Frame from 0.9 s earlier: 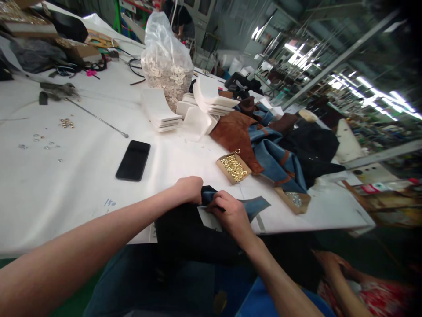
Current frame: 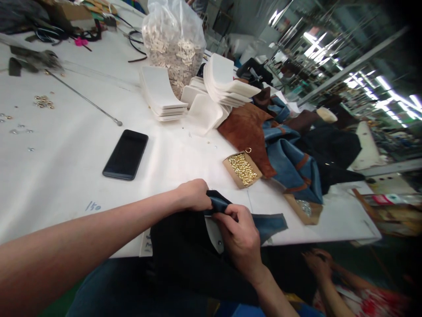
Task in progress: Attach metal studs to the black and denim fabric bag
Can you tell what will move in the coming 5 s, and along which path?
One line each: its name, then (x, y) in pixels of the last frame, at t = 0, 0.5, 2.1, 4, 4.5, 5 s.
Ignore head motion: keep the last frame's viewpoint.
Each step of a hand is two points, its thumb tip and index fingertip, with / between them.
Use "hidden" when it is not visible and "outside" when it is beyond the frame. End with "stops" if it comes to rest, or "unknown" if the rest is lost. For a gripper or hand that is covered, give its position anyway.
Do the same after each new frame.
black and denim fabric bag: (201, 242) (201, 242) (208, 250) hidden (271, 246) (245, 295)
right hand: (220, 217)/(216, 216) (218, 215)/(218, 214) (234, 223)/(228, 223) unknown

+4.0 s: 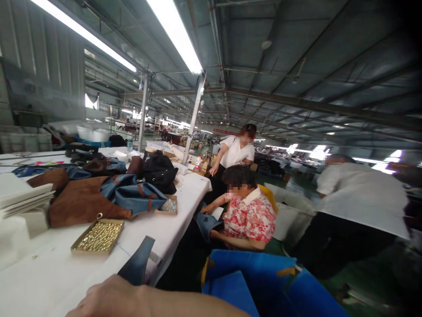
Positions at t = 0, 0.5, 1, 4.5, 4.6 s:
black and denim fabric bag: hidden (134, 277) outside (181, 296) outside

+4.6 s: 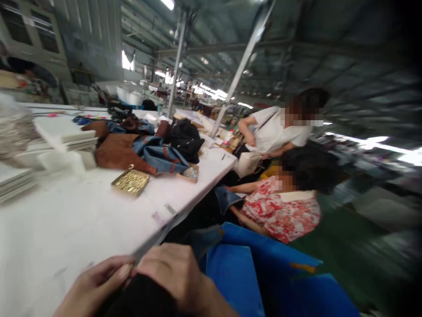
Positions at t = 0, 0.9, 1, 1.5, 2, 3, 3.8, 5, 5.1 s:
black and denim fabric bag: (145, 295) outside outside outside outside (110, 263) (104, 265) (93, 266) (95, 266)
small gold stud: hidden (130, 282) (128, 281) (115, 290) hidden hidden hidden hidden hidden
left hand: (132, 266)/(135, 266) (128, 284)/(137, 281) (126, 287)/(134, 286) (101, 299)/outside (88, 272)/(113, 261) (11, 295)/(15, 285) (14, 306)/(12, 293) (18, 311)/(14, 294) (16, 306)/(13, 291)
right hand: (145, 287)/(136, 276) (147, 287)/(131, 286) (145, 288)/(129, 287) (143, 285)/(125, 281) (124, 251)/(112, 258) (110, 218)/(106, 225) (100, 227)/(98, 231) (94, 229)/(98, 232) (96, 228)/(99, 232)

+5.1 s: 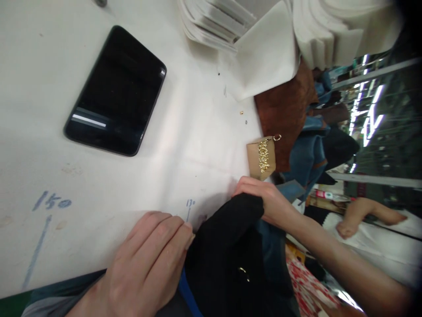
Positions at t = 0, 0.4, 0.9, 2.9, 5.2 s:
black and denim fabric bag: (234, 257) (244, 270) (252, 218) outside hidden
cardboard tray of silver screws: (287, 197) (287, 197) (287, 197) (287, 197) (300, 202)
left hand: (180, 236)/(193, 230) (184, 234)/(201, 237) outside/(327, 314) unknown
right hand: (239, 199)/(237, 204) (245, 199)/(244, 204) (266, 207)/(269, 201) (300, 282)/(314, 246) (311, 212)/(315, 205)

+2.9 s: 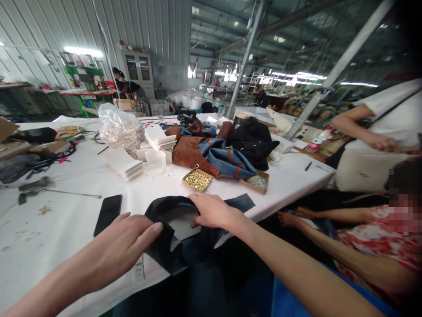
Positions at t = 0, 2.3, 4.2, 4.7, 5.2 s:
black and denim fabric bag: (185, 233) hidden hidden hidden (203, 255)
right hand: (191, 225)/(192, 205) (260, 180)/(257, 174) (251, 177)/(256, 180) (256, 173)/(257, 172) (230, 203)/(227, 201)

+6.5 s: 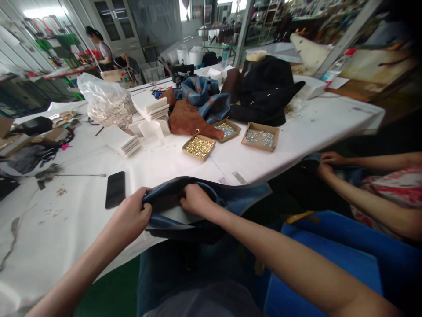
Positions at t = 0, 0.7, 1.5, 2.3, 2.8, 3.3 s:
black and denim fabric bag: (191, 211) (184, 215) (181, 208) stops
left hand: (153, 204)/(155, 198) (137, 200)/(142, 198) (148, 203)/(146, 202) (144, 197)/(145, 200) (144, 198)/(146, 196) (144, 195)/(146, 195)

